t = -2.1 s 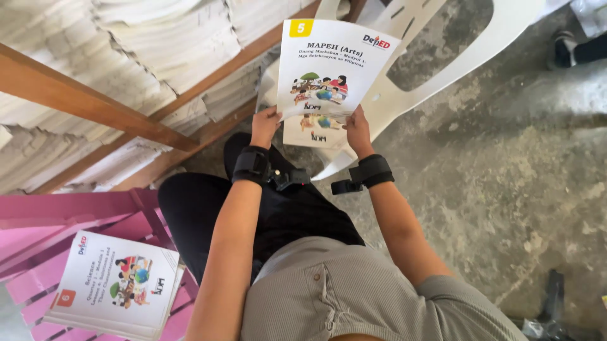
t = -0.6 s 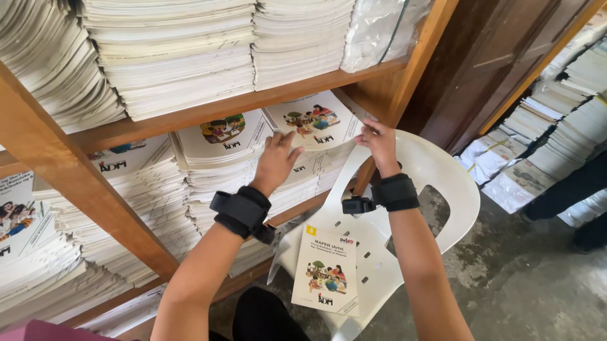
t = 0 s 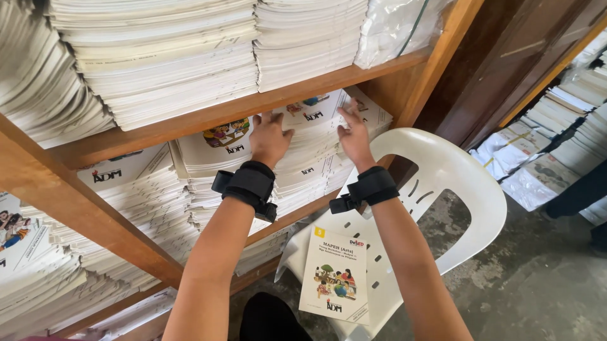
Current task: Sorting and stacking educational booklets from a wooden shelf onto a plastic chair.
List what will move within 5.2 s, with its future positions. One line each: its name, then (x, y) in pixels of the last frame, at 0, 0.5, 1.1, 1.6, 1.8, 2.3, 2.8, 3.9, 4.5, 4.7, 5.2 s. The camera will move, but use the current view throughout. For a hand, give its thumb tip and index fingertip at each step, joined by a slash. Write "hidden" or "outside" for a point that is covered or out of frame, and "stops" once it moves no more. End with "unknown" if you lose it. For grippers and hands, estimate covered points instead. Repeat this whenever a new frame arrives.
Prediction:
MAPEH Arts booklet with yellow tab: (311, 106) (308, 113) hidden hidden hidden hidden hidden hidden (284, 113) stops
MAPEH Arts booklet with yellow tab: (335, 276) (335, 276) (335, 276) (335, 276) (308, 267) (299, 265) (301, 259) (322, 254) (317, 223) (322, 202) (303, 169)
left hand: (293, 133)/(280, 118) (286, 138)/(282, 123) (286, 252)/(283, 241) (276, 275)/(275, 269) (285, 274)/(282, 270) (287, 281)/(286, 272) (283, 277)/(286, 268) (289, 280)/(289, 275) (291, 253)/(292, 245) (289, 240)/(286, 222) (297, 211)/(291, 194)
right hand: (338, 127)/(338, 106) (336, 147)/(324, 122) (339, 264)/(336, 260) (351, 288)/(353, 278) (345, 289)/(348, 278) (334, 291)/(335, 278) (341, 291)/(345, 278) (343, 293)/(342, 282) (355, 251)/(359, 235) (359, 233)/(362, 216) (359, 193)/(357, 180)

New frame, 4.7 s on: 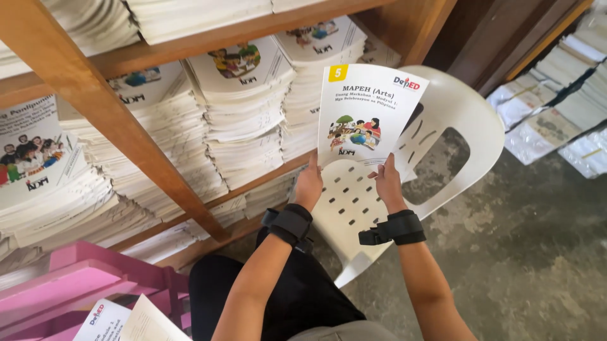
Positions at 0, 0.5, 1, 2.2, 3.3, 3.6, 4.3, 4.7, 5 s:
MAPEH Arts booklet with yellow tab: (366, 117) (346, 85) (339, 35) hidden hidden hidden hidden hidden hidden
Mathematics booklet on world time zones: (152, 324) (152, 324) (152, 324) (152, 324) outside outside outside outside outside
left hand: (316, 168)/(313, 151) (324, 141)/(317, 125) (323, 81)/(314, 62) (208, 161)/(205, 144) outside outside outside outside outside
right hand: (382, 166)/(386, 150) (389, 124)/(387, 112) (394, 56)/(393, 48) (271, 131)/(262, 130) outside outside outside outside outside

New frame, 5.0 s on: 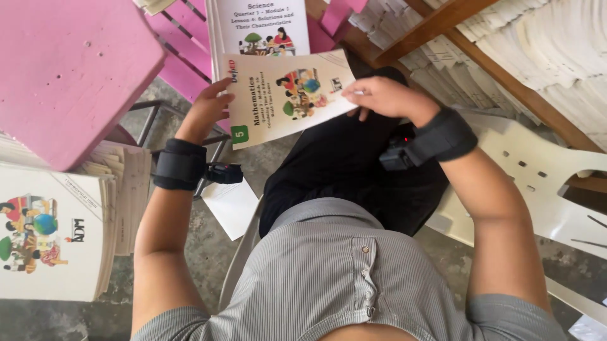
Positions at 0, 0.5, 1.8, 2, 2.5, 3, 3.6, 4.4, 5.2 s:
Mathematics booklet on world time zones: (287, 97) (347, 103) outside outside outside outside outside outside hidden
left hand: (232, 96)/(227, 80) (280, 81)/(286, 55) outside outside outside outside outside outside outside
right hand: (351, 99)/(345, 99) (393, 124)/(393, 97) outside outside outside outside outside outside outside

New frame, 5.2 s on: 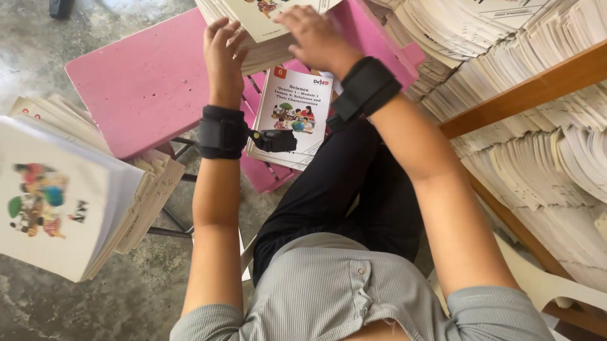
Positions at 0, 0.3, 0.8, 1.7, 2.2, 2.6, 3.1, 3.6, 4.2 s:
Mathematics booklet on equivalent ratios: (270, 11) outside (278, 13) (307, 69) (382, 19) (403, 4) outside outside outside
left hand: (229, 32)/(229, 19) (225, 49)/(225, 38) (244, 59)/(245, 48) (247, 65)/(247, 69) (321, 27)/(323, 18) (335, 12)/(335, 3) outside outside outside
right hand: (292, 41)/(276, 16) (272, 37)/(256, 12) (284, 74)/(265, 55) (366, 73)/(363, 59) (431, 67)/(426, 50) (448, 67)/(451, 47) (437, 61)/(442, 35) outside outside

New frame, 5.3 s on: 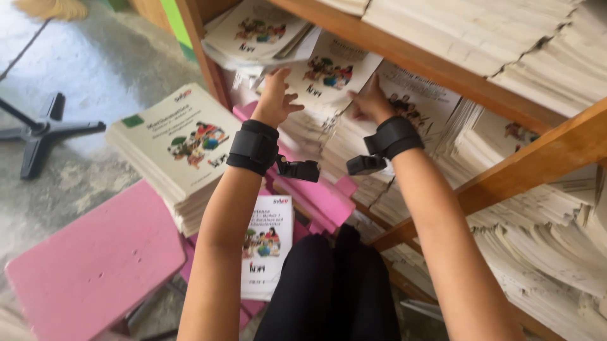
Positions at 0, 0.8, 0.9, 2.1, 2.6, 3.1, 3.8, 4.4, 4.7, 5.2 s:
Mathematics booklet on equivalent ratios: (330, 68) hidden hidden hidden hidden hidden hidden hidden hidden (310, 94)
Mathematics booklet on multiplication: (182, 140) (182, 140) (182, 140) (200, 178) (188, 195) (163, 218) (93, 280) (104, 287) (123, 260) (239, 157)
small bundle of Mathematics booklets: hidden hidden hidden (190, 190) (181, 203) (156, 226) (87, 289) (74, 303) stops
left hand: (288, 66)/(275, 71) (176, 199)/(168, 184) (175, 200)/(166, 184) (152, 231)/(167, 216) (182, 229)/(173, 217) (136, 263)/(126, 252) (81, 328)/(43, 324) (78, 340)/(52, 325) (111, 325)/(94, 310) (199, 217)/(192, 199)
right hand: (341, 96)/(371, 76) (227, 191)/(213, 168) (217, 198)/(200, 173) (206, 222)/(205, 222) (209, 234)/(203, 212) (231, 208)/(233, 209) (173, 259)/(189, 246) (187, 271)/(192, 267) (204, 253)/(199, 245) (299, 187)/(294, 178)

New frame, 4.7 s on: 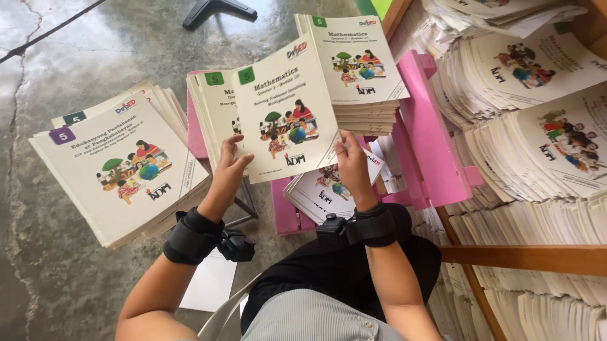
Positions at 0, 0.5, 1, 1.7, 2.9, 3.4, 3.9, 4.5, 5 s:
Mathematics booklet on multiplication: (283, 111) (419, 74) (480, 83) (532, 31) hidden hidden hidden hidden hidden
Mathematics booklet on direct proportion: (221, 109) (221, 109) (221, 109) (221, 109) (221, 109) (221, 109) (296, 149) (300, 174) (291, 233)
left hand: (252, 155)/(243, 138) (348, 111)/(344, 94) (414, 66)/(412, 55) (470, 10)/(458, 6) (445, 88)/(449, 69) (302, 152)/(310, 136) (245, 171)/(239, 146) (237, 183)/(231, 175) (251, 200)/(251, 197)
right hand: (337, 142)/(334, 135) (458, 130)/(455, 121) (507, 125)/(513, 117) (541, 69)/(548, 67) (469, 101)/(473, 80) (316, 149)/(318, 137) (327, 155)/(337, 149) (346, 182)/(339, 165) (337, 167)/(335, 164)

